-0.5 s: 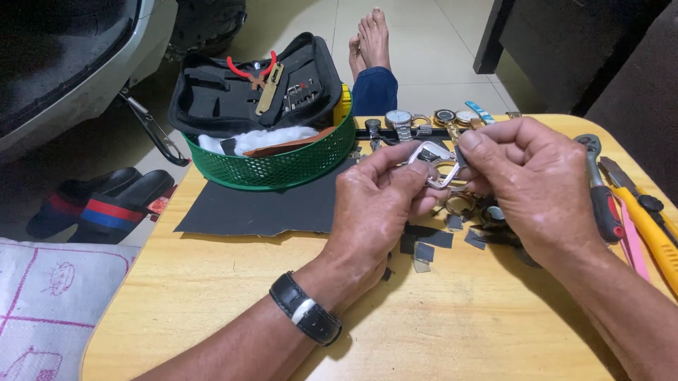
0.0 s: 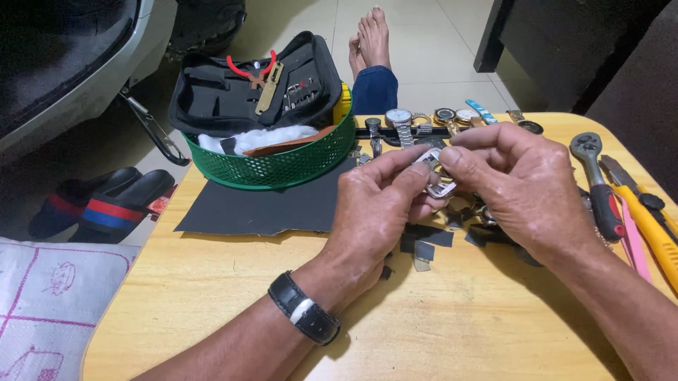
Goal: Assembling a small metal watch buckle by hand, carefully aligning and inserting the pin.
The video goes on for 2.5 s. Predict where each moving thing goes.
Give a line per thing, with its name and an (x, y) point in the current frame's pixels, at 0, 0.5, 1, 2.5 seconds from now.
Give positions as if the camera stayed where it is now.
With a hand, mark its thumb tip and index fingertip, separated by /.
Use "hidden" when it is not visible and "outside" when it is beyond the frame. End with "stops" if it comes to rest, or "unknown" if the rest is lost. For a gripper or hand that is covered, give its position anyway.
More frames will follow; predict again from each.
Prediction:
right hand: (455, 162)/(458, 143) (459, 166)/(453, 132) (459, 166)/(455, 139) (456, 170)/(443, 136)

